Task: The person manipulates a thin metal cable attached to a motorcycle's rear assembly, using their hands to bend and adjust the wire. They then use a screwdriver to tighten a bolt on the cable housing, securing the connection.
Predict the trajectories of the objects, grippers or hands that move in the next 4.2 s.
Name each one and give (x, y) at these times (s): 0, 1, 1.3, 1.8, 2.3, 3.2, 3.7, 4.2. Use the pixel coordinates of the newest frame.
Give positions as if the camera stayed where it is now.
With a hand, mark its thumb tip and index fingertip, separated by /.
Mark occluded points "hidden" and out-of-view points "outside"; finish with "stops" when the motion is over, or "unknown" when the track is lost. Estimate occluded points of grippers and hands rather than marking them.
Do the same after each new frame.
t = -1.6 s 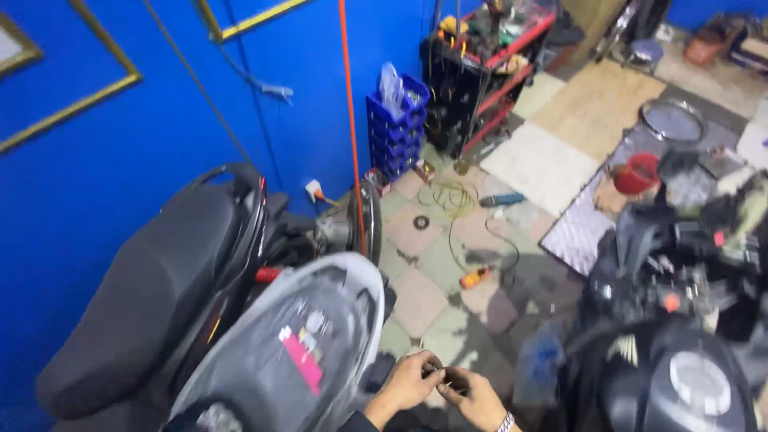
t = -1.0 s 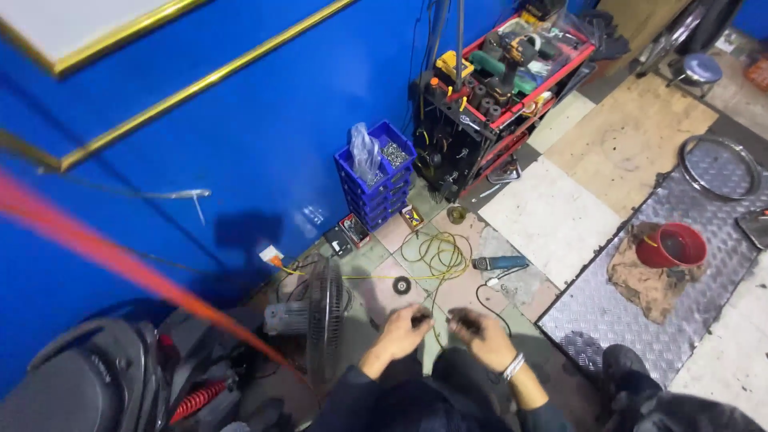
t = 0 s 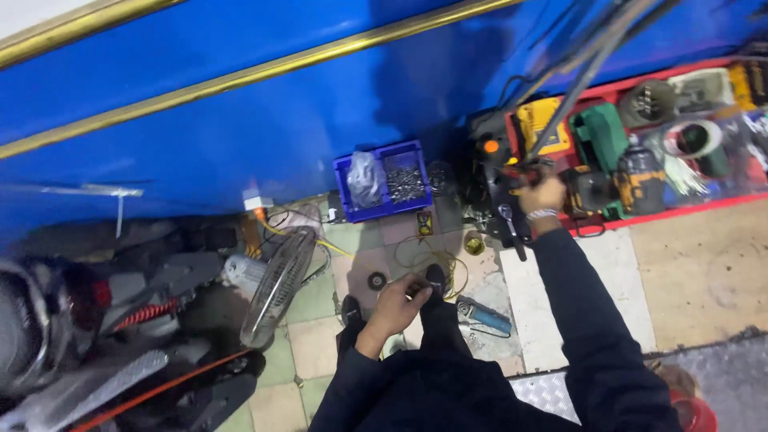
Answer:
red-handled screwdriver: (518, 173) outside outside outside outside outside outside outside
left hand: (429, 289)/(427, 284) outside outside outside outside outside outside outside
right hand: (522, 175)/(533, 168) outside outside outside outside outside outside outside

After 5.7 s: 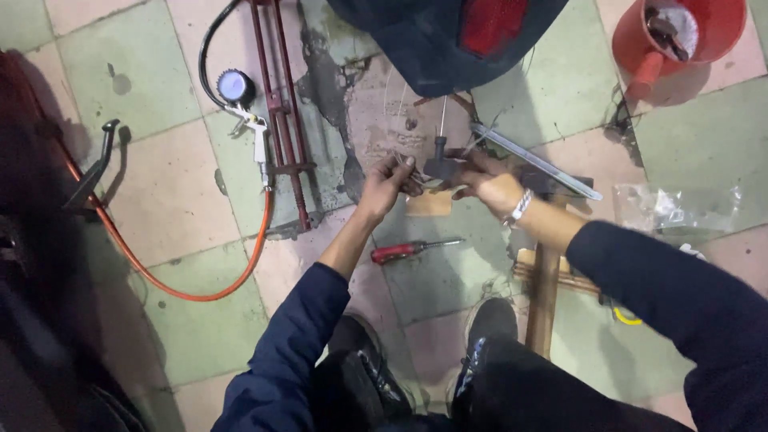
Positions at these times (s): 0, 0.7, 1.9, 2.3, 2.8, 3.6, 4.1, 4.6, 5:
red-handled screwdriver: (398, 252) (398, 252) (398, 252) (396, 248) (327, 205) (373, 212) (361, 232) (348, 267) (325, 301)
steel screwdriver shaft: (444, 242) (444, 242) hidden hidden hidden (415, 201) (399, 210) (394, 225) (398, 221)
thin looped metal cable: (414, 182) (418, 202) (417, 215) (412, 218) (415, 213) (409, 210) (411, 210) stops
left hand: (413, 159)/(414, 171) (417, 187)/(419, 199) (406, 201)/(405, 208) (385, 256)/(393, 242) (323, 223)/(316, 207) (386, 224)/(386, 210) (380, 235)/(381, 225) (362, 257)/(368, 263) (372, 249)/(377, 228)
right hand: (457, 177)/(453, 158) (478, 141)/(484, 136) (414, 207)/(405, 227) (415, 205)/(403, 221) (422, 202)/(400, 216) (416, 205)/(406, 215) (415, 207)/(403, 209) (419, 205)/(406, 200) (418, 205)/(405, 202)

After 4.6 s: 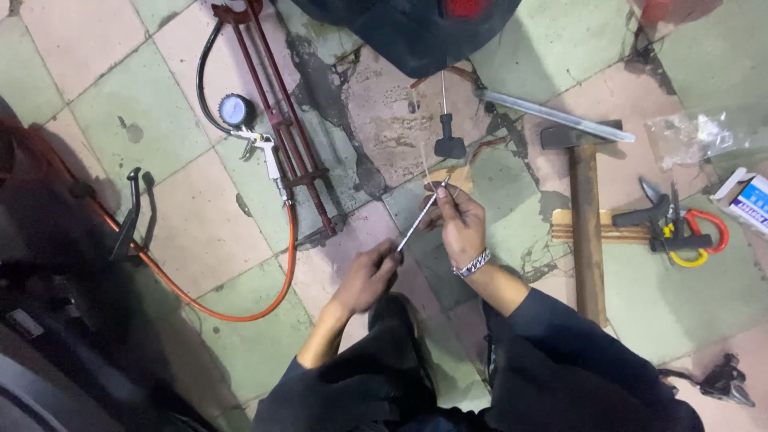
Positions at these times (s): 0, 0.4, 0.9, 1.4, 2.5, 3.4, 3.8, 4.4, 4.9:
red-handled screwdriver: (384, 266) (370, 305) hidden hidden (331, 232) stops
steel screwdriver shaft: (421, 216) (425, 212) (465, 159) (466, 156) (456, 171) (454, 182) (442, 183) (478, 188) (432, 179)
thin looped metal cable: (438, 190) (437, 192) (437, 205) (443, 201) (444, 183) (437, 196) (435, 200) (451, 196) (466, 192)
left hand: (397, 255)/(403, 259) (405, 245)/(405, 222) (430, 180)/(419, 185) (429, 179)/(433, 176) (437, 170)/(436, 167) (429, 175)/(425, 177) (442, 178)/(449, 186) (492, 213)/(484, 174) (408, 164)/(427, 172)
right hand: (443, 190)/(428, 188) (441, 191)/(428, 190) (441, 194)/(428, 211) (443, 192)/(430, 204) (439, 190)/(429, 190) (450, 186)/(426, 193) (437, 182)/(430, 184) (440, 181)/(443, 184) (472, 176)/(477, 162)

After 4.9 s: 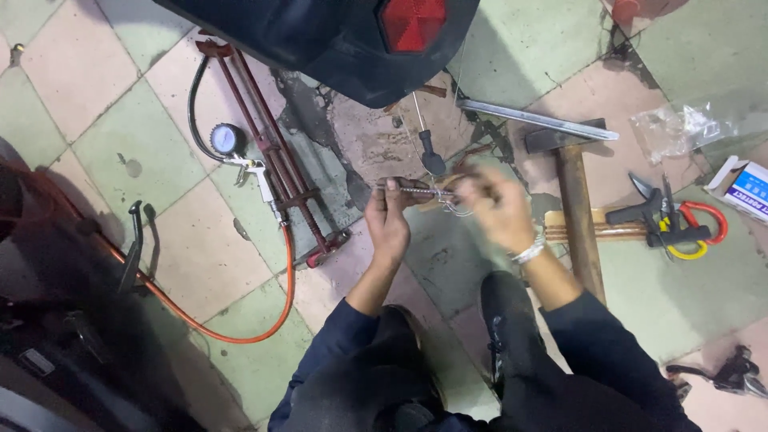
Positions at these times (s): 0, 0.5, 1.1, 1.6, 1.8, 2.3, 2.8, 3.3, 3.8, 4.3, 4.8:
steel screwdriver shaft: (418, 191) (431, 195) (444, 179) (429, 177) (429, 178) (441, 173) (427, 192) (417, 176) (432, 170) (439, 173) (435, 165)
thin looped metal cable: (451, 202) (431, 200) (426, 195) (428, 194) (429, 197) (432, 195) (430, 197) (433, 184) (435, 171) (437, 166) (442, 164)
left hand: (391, 179)/(411, 185) (428, 184)/(440, 187) (440, 163)/(438, 157) (445, 143)/(440, 140) (466, 135)/(443, 141) (461, 146)/(444, 147) (448, 140)/(416, 135) (442, 198)/(440, 182) (451, 182)/(442, 170) (426, 167)/(450, 175) (437, 157)/(395, 179)
right hand: (456, 185)/(462, 171) (439, 181)/(434, 169) (435, 181)/(434, 184) (433, 182)/(434, 196) (432, 179)/(429, 190) (438, 181)/(431, 185) (433, 185)/(440, 189) (444, 179)/(456, 178) (456, 174)/(463, 162) (468, 150)/(464, 153) (466, 174)/(481, 177)

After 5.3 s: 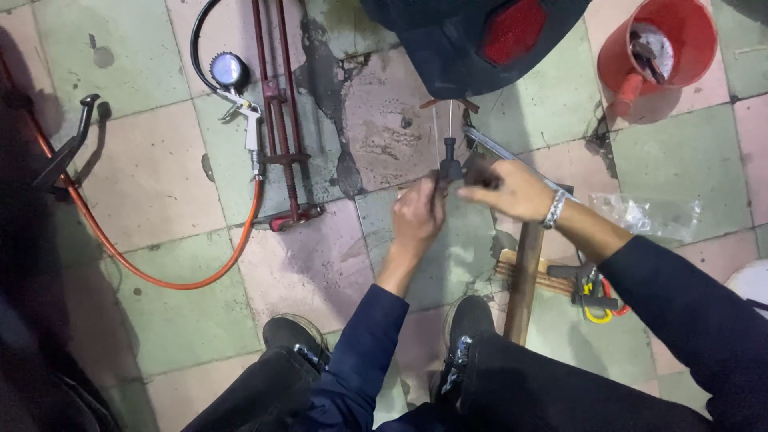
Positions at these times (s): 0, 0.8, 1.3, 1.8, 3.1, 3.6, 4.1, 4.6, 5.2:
steel screwdriver shaft: (442, 182) (444, 178) (446, 184) (436, 173) (444, 180) (442, 181) (462, 181) (460, 180) (453, 177)
thin looped metal cable: (437, 175) (447, 183) (442, 194) (427, 181) (441, 176) (440, 184) (444, 185) (444, 180) (448, 175)
left hand: (441, 186)/(439, 182) (441, 186)/(445, 171) (446, 191)/(442, 171) (450, 180)/(437, 177) (447, 186)/(436, 162) (431, 161)/(443, 170) (436, 167)/(439, 188) (460, 198)/(438, 178) (449, 182)/(443, 176)
right hand: (459, 190)/(472, 200) (461, 154)/(460, 178) (462, 162)/(462, 178) (460, 156)/(465, 180) (451, 213)/(447, 173) (466, 230)/(456, 184) (470, 191)/(465, 163) (447, 185)/(463, 162) (473, 152)/(468, 169)

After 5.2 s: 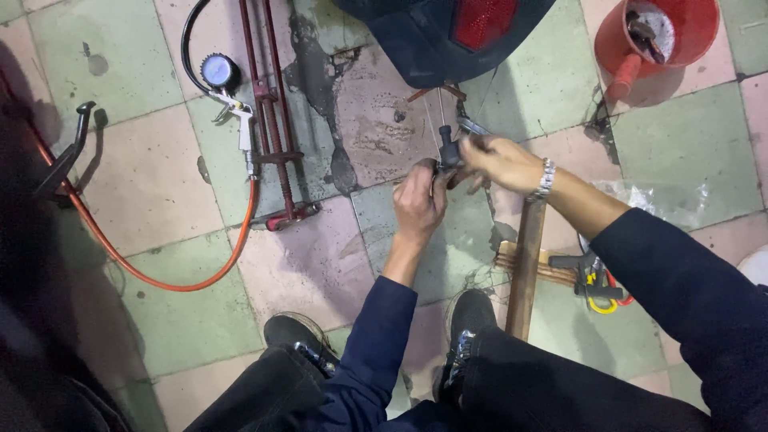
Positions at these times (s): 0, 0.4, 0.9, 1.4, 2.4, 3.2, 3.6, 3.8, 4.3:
thin looped metal cable: (440, 167) (444, 175) (453, 180) (450, 174) (435, 158) (440, 165) (439, 158) (442, 160) (437, 168)
left hand: (442, 174)/(437, 168) (439, 158)/(440, 175) (435, 147)/(420, 138) (451, 176)/(436, 153) (427, 155)/(414, 143) (456, 171)/(433, 162) (456, 177)/(437, 156) (454, 169)/(437, 164) (435, 182)/(426, 165)
right hand: (465, 142)/(463, 161) (447, 147)/(445, 151) (457, 148)/(451, 154) (464, 141)/(459, 156) (448, 137)/(453, 133) (448, 142)/(444, 143) (458, 140)/(453, 152) (452, 146)/(442, 144) (453, 142)/(449, 137)

